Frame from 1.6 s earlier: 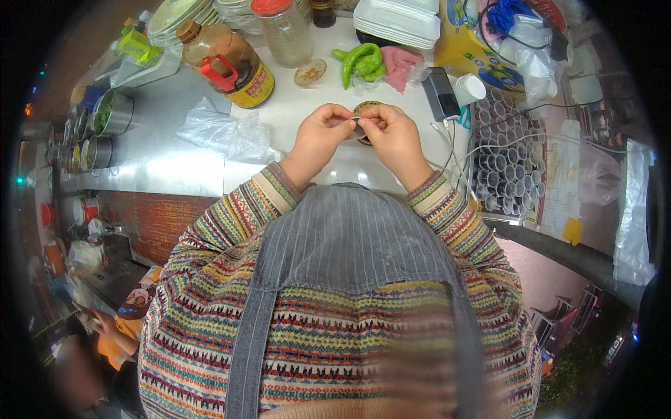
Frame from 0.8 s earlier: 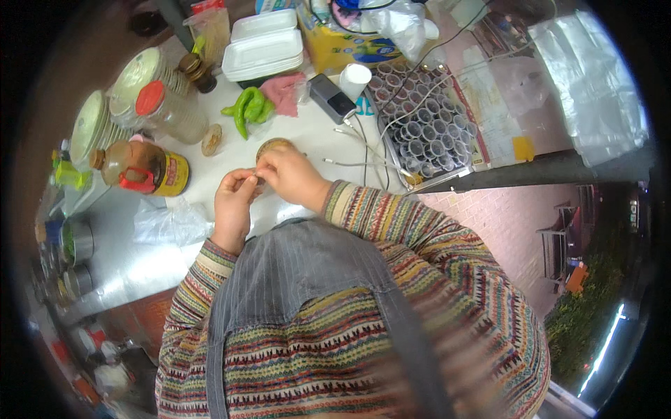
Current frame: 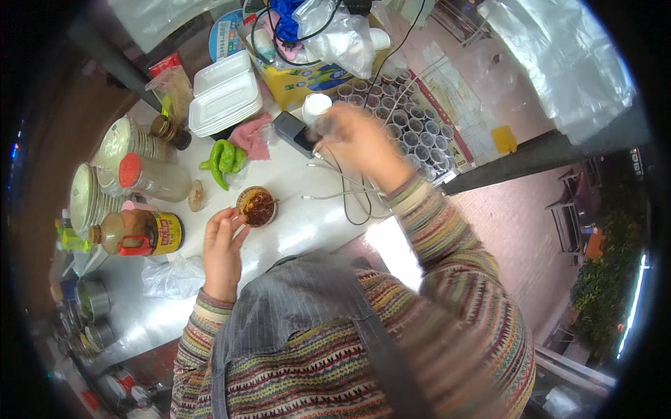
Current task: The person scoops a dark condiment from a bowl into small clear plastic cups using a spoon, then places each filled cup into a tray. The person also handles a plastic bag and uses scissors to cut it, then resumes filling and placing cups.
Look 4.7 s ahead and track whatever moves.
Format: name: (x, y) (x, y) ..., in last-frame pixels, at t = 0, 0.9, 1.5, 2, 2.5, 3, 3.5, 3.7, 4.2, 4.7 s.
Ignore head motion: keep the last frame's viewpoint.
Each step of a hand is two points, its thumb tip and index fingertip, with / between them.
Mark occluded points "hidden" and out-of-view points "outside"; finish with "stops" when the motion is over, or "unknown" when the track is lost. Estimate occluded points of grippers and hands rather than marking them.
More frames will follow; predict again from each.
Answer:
metal spoon: (275, 202) (275, 202) (275, 202) (275, 202) (275, 202) (257, 198) (264, 203) (268, 202) (276, 197) (264, 186)
small clear plastic cup with lid: (323, 126) (424, 97) hidden hidden hidden hidden hidden hidden hidden hidden
small clear plastic cup with lid: (268, 133) (268, 133) (268, 133) (242, 159) (222, 240) (244, 236) (247, 226) (247, 227) (233, 231) (246, 204)
left hand: (223, 219)/(228, 211) (213, 242)/(217, 236) (217, 247)/(221, 242) (221, 228)/(227, 219) (227, 242)/(222, 226) (248, 237)/(251, 226) (246, 228)/(250, 218) (246, 228)/(249, 220) (242, 229)/(237, 219) (255, 212)/(243, 199)
right hand: (327, 146)/(323, 125) (423, 92)/(436, 90) (280, 130)/(275, 119) (259, 165)/(252, 162) (297, 194)/(292, 177) (268, 193)/(265, 190) (272, 199)/(270, 196) (274, 196)/(273, 196) (284, 186)/(281, 187) (279, 171)/(274, 172)

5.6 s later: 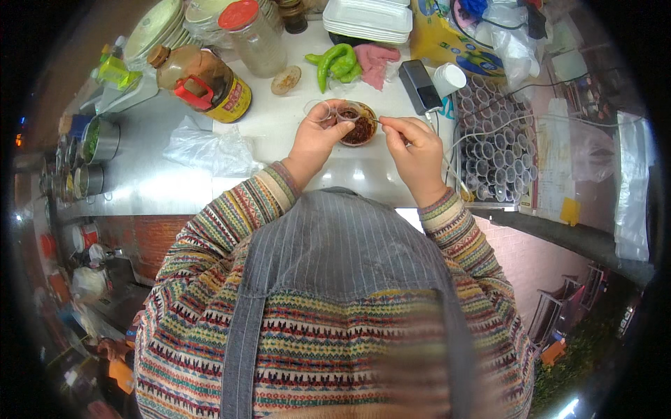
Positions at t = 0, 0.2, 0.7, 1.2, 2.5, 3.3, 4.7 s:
small clear plastic cup with lid: (347, 113) (345, 114) (340, 117) (351, 127) (335, 120) (335, 133) (404, 144)
left hand: (350, 124)/(346, 105) (347, 125)/(344, 104) (340, 133)/(341, 107) (326, 123)/(333, 120) (333, 123)/(327, 110) (328, 131)/(331, 123) (325, 129)/(333, 124)
right hand: (389, 129)/(386, 119) (397, 125)/(395, 117) (363, 135)/(366, 108) (356, 141)/(353, 115) (344, 122)/(342, 117) (346, 130)/(340, 129) (404, 148)/(403, 138)

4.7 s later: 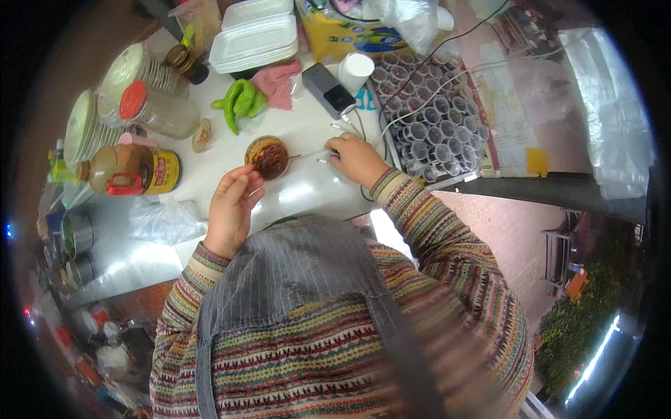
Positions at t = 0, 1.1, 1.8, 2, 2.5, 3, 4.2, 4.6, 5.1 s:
small clear plastic cup with lid: (332, 154) (435, 65) (448, 62) (450, 63) (446, 65) (443, 68) hidden hidden hidden
small clear plastic cup with lid: hidden hidden hidden hidden hidden hidden (288, 89) (265, 132) (232, 192)
right hand: (333, 158)/(330, 148) (437, 69)/(439, 62) (450, 63)/(447, 60) (450, 63)/(451, 58) (445, 75)/(452, 63) (443, 75)/(446, 65) (297, 95)/(290, 84) (276, 134)/(269, 124) (317, 149)/(314, 135)

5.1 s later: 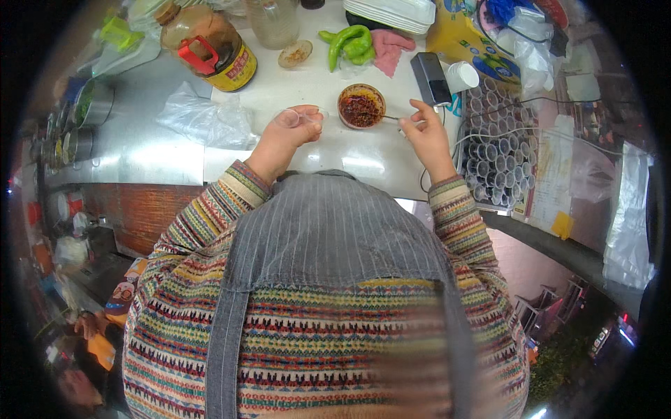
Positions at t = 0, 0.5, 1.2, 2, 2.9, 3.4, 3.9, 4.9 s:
metal spoon: (385, 117) (374, 104) (371, 117) (387, 105) (390, 103) (365, 115) (385, 114) (387, 119)
small clear plastic cup with lid: (309, 119) (331, 129) (337, 128) (333, 106) (339, 104) (334, 114) (333, 109) (344, 104)
left hand: (321, 127)/(321, 114) (338, 136)/(340, 126) (340, 129)/(342, 123) (339, 118)/(331, 100) (343, 116)/(338, 99) (337, 125)/(334, 111) (338, 121)/(333, 104) (345, 119)/(346, 93)
right hand: (401, 123)/(403, 109) (382, 108)/(380, 103) (377, 115)/(373, 113) (401, 103)/(393, 101) (401, 115)/(399, 108) (373, 117)/(371, 114) (400, 110)/(395, 109) (388, 121)/(390, 108)

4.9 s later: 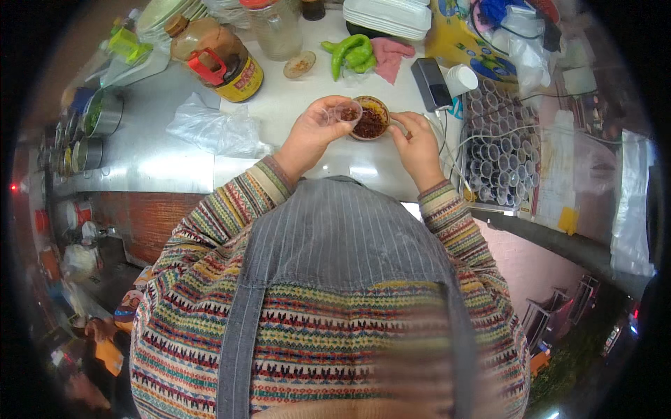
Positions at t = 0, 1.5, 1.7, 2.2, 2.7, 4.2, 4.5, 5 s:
small clear plastic cup with lid: (348, 111) (344, 123) (344, 121) (346, 122) (354, 123) (473, 119) (517, 119) hidden
left hand: (350, 125)/(350, 100) (338, 124)/(338, 114) (339, 119)/(336, 107) (343, 120)/(336, 110) (350, 120)/(344, 115) (332, 116)/(336, 110) (315, 117)/(318, 112) (314, 124)/(318, 120)
right hand: (391, 126)/(392, 114) (352, 120)/(352, 118) (351, 117)/(352, 113) (352, 121)/(351, 109) (362, 120)/(361, 115) (464, 131)/(477, 108) (511, 122)/(522, 114) (425, 94)/(424, 84)

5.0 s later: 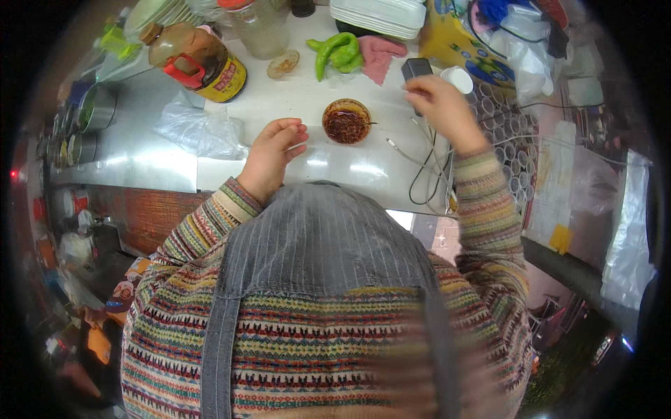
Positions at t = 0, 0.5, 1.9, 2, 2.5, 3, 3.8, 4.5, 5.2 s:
metal spoon: (368, 124) (368, 124) (361, 126) (361, 126) (369, 125) (379, 107) (365, 109) (367, 128) hidden
small clear plastic cup with lid: (342, 79) (342, 73) (324, 136) (325, 135) (317, 127) (336, 117) (341, 113) (334, 117) (328, 127)
left hand: (293, 127)/(298, 122) (280, 121)/(288, 116) (319, 137)/(327, 132) (319, 136)/(329, 130) (314, 134)/(316, 123) (334, 132)/(332, 111) (339, 128)/(338, 106) (331, 131)/(335, 105) (319, 122)/(327, 112)
right hand: (412, 97)/(412, 87) (363, 74)/(357, 72) (368, 124)/(369, 119) (368, 123)/(370, 119) (377, 117)/(375, 119) (400, 99)/(394, 97) (388, 118)/(389, 109) (340, 135)/(350, 105) (332, 142)/(334, 116)

